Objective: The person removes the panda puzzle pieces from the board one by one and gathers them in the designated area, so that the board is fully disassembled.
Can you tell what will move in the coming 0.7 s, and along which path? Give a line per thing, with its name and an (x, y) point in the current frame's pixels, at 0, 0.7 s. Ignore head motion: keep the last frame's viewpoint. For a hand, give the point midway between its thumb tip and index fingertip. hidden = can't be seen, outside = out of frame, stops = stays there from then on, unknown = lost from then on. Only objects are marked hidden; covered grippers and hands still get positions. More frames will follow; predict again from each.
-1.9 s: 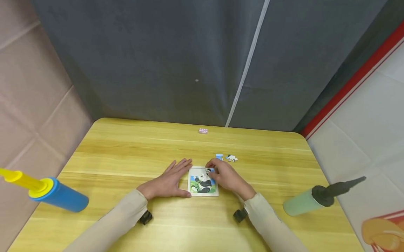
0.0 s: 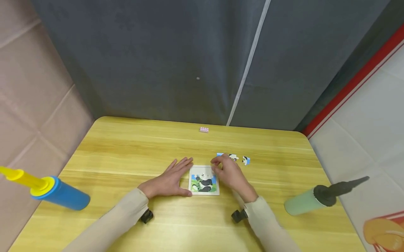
right hand: (212, 167) (196, 181)

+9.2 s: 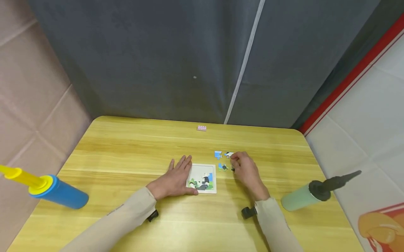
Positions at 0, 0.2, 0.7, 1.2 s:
right hand: (231, 162) (218, 170) (209, 180) (207, 182)

